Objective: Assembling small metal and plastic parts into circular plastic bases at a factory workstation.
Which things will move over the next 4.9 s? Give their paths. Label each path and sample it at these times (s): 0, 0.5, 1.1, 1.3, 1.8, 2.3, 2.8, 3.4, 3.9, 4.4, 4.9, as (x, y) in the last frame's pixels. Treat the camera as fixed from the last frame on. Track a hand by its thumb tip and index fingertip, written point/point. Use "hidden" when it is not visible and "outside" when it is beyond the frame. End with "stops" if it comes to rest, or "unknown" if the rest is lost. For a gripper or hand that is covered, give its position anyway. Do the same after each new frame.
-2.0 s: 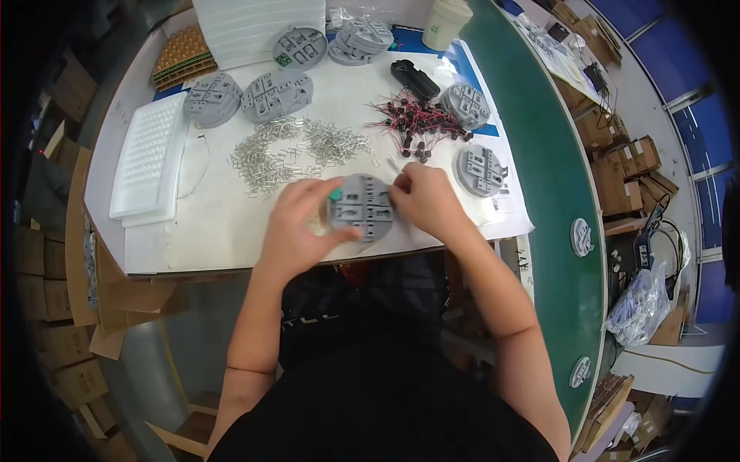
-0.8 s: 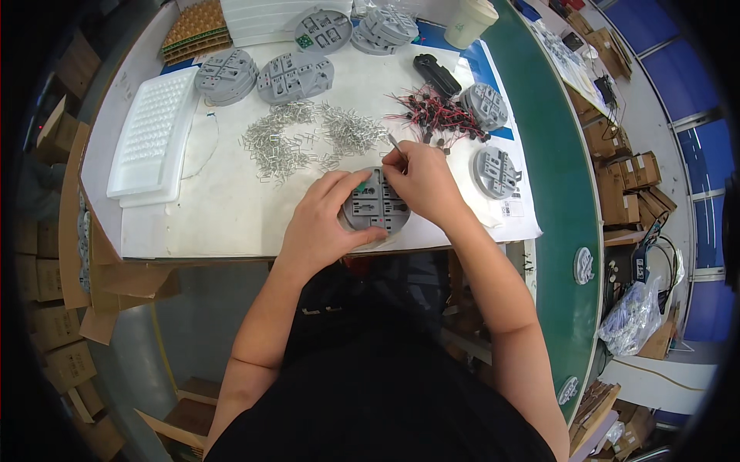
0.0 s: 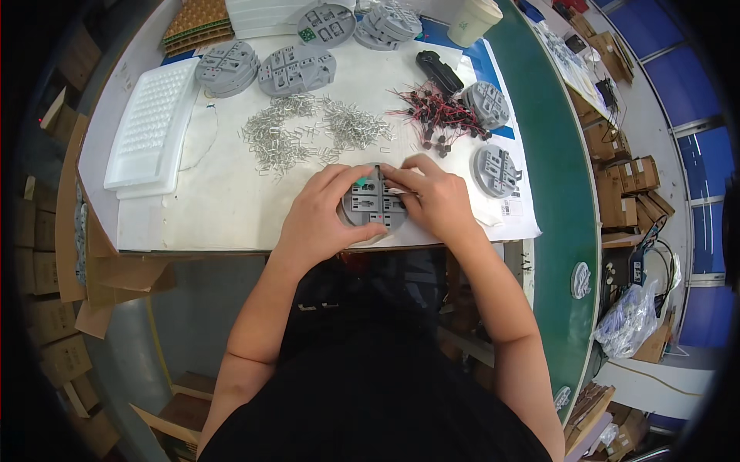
round gray plastic base: (373, 200) (370, 202) (369, 204) (369, 206) (375, 207) (386, 205) (386, 205) (384, 207) (390, 206) (386, 193) (383, 194)
metal tweezers: (397, 192) (392, 185) (387, 223) (386, 221) (437, 148) (449, 231) (446, 219) (438, 204) (429, 189) (398, 195) (376, 200)
small green plastic tool: (361, 181) (357, 182) (376, 170) (380, 172) (383, 178) hidden hidden hidden hidden hidden hidden
small black buzzer with red wires: hidden hidden hidden hidden hidden (432, 186) (412, 204) (403, 213) hidden hidden hidden
left hand: (379, 230)/(368, 171) (372, 233)/(365, 173) (376, 180)/(378, 165) (380, 181)/(382, 169) (388, 192)/(390, 166) (418, 188)/(420, 168) (389, 205)/(379, 205) (384, 238)/(391, 168) (385, 230)/(403, 164) (381, 231)/(369, 168) (376, 238)/(366, 165)
right hand: (392, 189)/(386, 171) (398, 188)/(386, 172) (371, 222)/(396, 184) (370, 224)/(392, 184) (438, 158)/(445, 150) (435, 193)/(427, 182) (418, 210)/(419, 196) (420, 207)/(421, 214) (463, 154)/(416, 185) (404, 201)/(417, 202) (386, 203)/(404, 210)

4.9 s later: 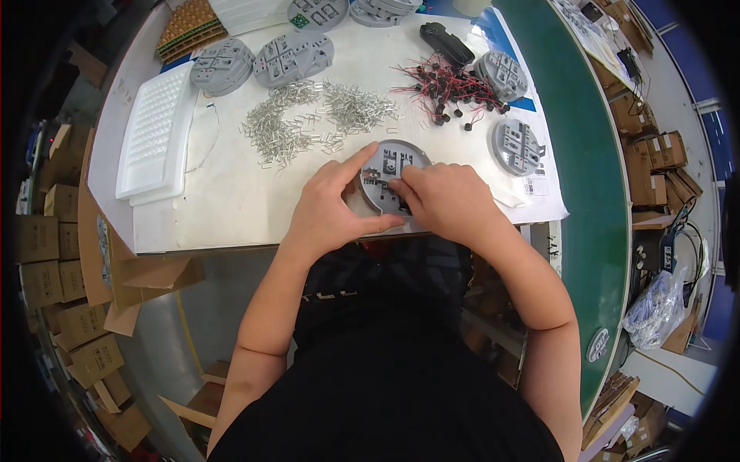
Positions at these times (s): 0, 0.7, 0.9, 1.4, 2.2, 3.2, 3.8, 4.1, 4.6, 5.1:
round gray plastic base: (393, 178) (392, 179) (392, 179) (390, 179) (392, 179) (619, 223) stops
round gray plastic base: (517, 147) (517, 147) (517, 147) (517, 147) (517, 147) (517, 147) (383, 183) (386, 181) (394, 179) (392, 180)
metal tweezers: (386, 184) (385, 180) (383, 179) (378, 175) (385, 172) (549, 134) (396, 107) (406, 107) (425, 109) (416, 125)
small green plastic tool: hidden hidden hidden hidden hidden (353, 174) (364, 168) (369, 165) (380, 168) (380, 166)
left hand: (389, 225)/(373, 148) (396, 224)/(375, 145) (397, 224)/(377, 146) (396, 223)/(374, 145) (385, 223)/(373, 143) (353, 187)/(356, 165) (384, 225)/(380, 156) (385, 220)/(375, 154) (396, 220)/(382, 155) (395, 219)/(384, 154)
right hand: (397, 187)/(418, 193) (392, 180)/(410, 193) (386, 178)/(403, 192) (381, 177)/(401, 195) (396, 177)/(415, 182) (539, 147)/(548, 157) (399, 133)/(404, 123) (401, 137)/(403, 128) (403, 140)/(414, 138) (406, 154)/(415, 144)

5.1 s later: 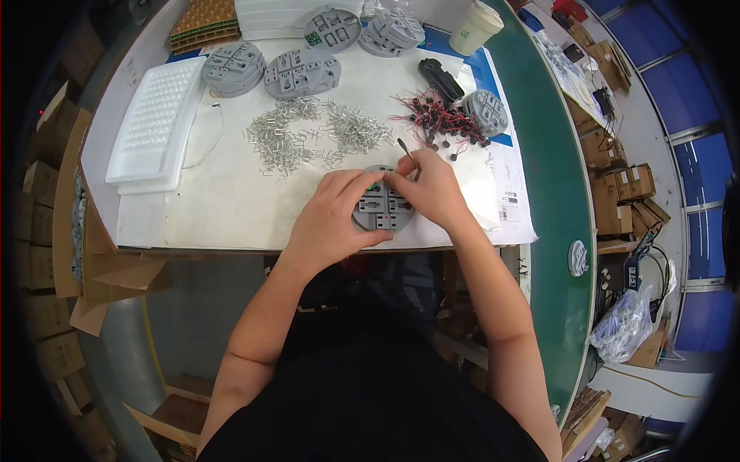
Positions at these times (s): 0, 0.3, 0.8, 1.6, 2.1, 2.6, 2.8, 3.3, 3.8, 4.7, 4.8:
round gray plastic base: (383, 200) (380, 202) (381, 204) (388, 204) (392, 204) (392, 204) (392, 204) (387, 202) (390, 202) (398, 193) (385, 200)
metal tweezers: (407, 151) (400, 204) (400, 206) (408, 220) (475, 193) (443, 202) (431, 205) (401, 214) (480, 207) (501, 190) (480, 201)
small green plastic tool: (375, 186) (372, 186) (369, 186) (389, 176) hidden hidden hidden hidden hidden hidden hidden
small black buzzer with red wires: hidden hidden hidden hidden (445, 174) (411, 188) (410, 201) (403, 205) (407, 209) hidden hidden
left hand: (384, 236)/(380, 175) (381, 239)/(378, 176) (378, 240)/(378, 175) (390, 183)/(387, 169) (426, 196)/(423, 159) (405, 192)/(401, 189) (403, 203)/(394, 204) (382, 212)/(375, 204) (386, 218)/(391, 204) (407, 223)/(404, 154) (399, 230)/(390, 166)
right hand: (395, 177)/(404, 169) (401, 189)/(393, 176) (398, 196)/(390, 176) (408, 196)/(411, 186) (453, 169)/(447, 171) (417, 193)/(417, 183) (414, 206)/(414, 190) (419, 214)/(414, 204) (441, 188)/(435, 202) (538, 172)/(507, 170) (497, 161)/(472, 169)

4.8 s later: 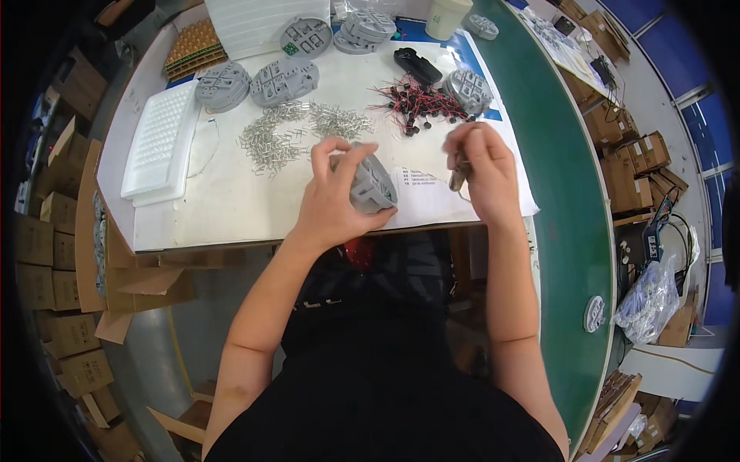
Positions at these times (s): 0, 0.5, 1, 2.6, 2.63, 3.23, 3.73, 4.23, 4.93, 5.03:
round gray plastic base: (370, 182) (384, 181) (381, 178) (383, 178) (382, 178) (417, 149) (578, 180) stops
round gray plastic base: (468, 91) (468, 91) (468, 91) (468, 91) (468, 91) (468, 91) (468, 91) (408, 124) (372, 184) (373, 182)
metal tweezers: (461, 171) (416, 178) (379, 185) (378, 188) (378, 187) (446, 183) (556, 117) (502, 113) (393, 117) (400, 117)
left hand: (389, 211)/(369, 149) (389, 222)/(365, 157) (393, 221)/(361, 155) (391, 220)/(364, 155) (391, 219)/(363, 155) (348, 182)/(355, 160) (341, 185)/(344, 177) (334, 199)/(322, 154) (375, 221)/(362, 157) (379, 219)/(361, 156)
right hand: (471, 127)/(449, 140) (403, 188)/(423, 196) (393, 187)/(416, 190) (391, 191)/(412, 191) (392, 191)/(413, 190) (437, 173)/(444, 154) (548, 130)/(549, 128) (453, 140)/(448, 135) (403, 143)/(408, 134) (397, 150)/(404, 144)

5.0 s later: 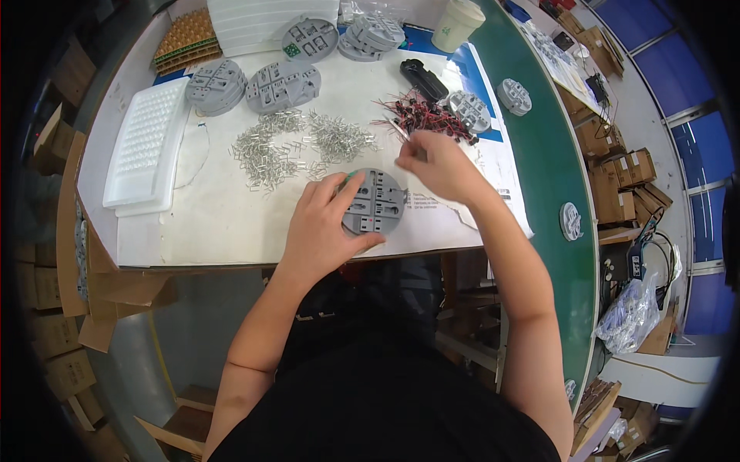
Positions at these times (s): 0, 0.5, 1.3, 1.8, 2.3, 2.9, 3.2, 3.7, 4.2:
metal tweezers: (402, 134) (390, 141) (390, 185) (391, 213) (389, 215) (457, 131) (458, 139) (439, 219) (453, 210)
small green plastic tool: (351, 176) (355, 177) (354, 181) (353, 183) (377, 180) (375, 182) (377, 182) hidden hidden
small black buzzer with red wires: hidden hidden hidden hidden hidden hidden (468, 152) (426, 195) (407, 213)
left hand: (376, 242)/(361, 177) (380, 239)/(363, 176) (376, 244)/(361, 178) (361, 207)/(356, 168) (373, 185)/(378, 175) (374, 193)/(381, 168) (376, 194)/(384, 169) (394, 195)/(396, 164) (396, 217)/(395, 212)
right hand: (397, 169)/(404, 162) (379, 177)/(393, 166) (391, 192)/(383, 179) (391, 217)/(391, 198) (390, 218)/(389, 198) (454, 145)/(458, 139) (454, 149)/(457, 141) (417, 203)/(433, 162) (403, 224)/(404, 205)

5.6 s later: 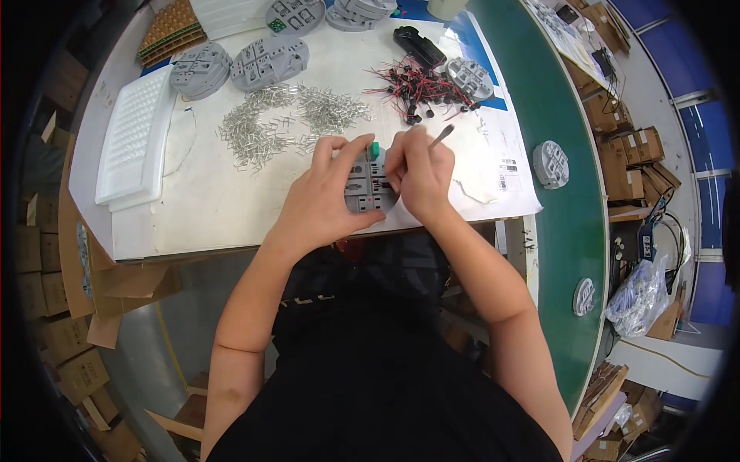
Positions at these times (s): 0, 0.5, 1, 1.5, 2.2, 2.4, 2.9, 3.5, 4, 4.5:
round gray plastic base: (369, 180) (372, 159) (378, 175) (379, 174) (379, 175) (378, 174) (377, 175) (380, 167) (572, 178) (587, 189)
stack of round gray plastic bases: (550, 165) (550, 165) (550, 165) (550, 165) (550, 165) (550, 165) (550, 165) (550, 165) (550, 165) (612, 237)
metal tweezers: (430, 146) (426, 138) (373, 179) (370, 179) (366, 178) (363, 177) (363, 177) hidden hidden hidden
left hand: (376, 214)/(369, 142) (372, 208)/(370, 150) (377, 217)/(360, 140) (380, 217)/(360, 138) (379, 216)/(358, 141) (385, 216)/(362, 142) (388, 216)/(360, 142) (345, 180)/(354, 153) (320, 168)/(335, 160) (327, 171)/(344, 165)
right hand: (424, 123)/(398, 168) (443, 137)/(439, 173) (383, 182)/(406, 188) unknown

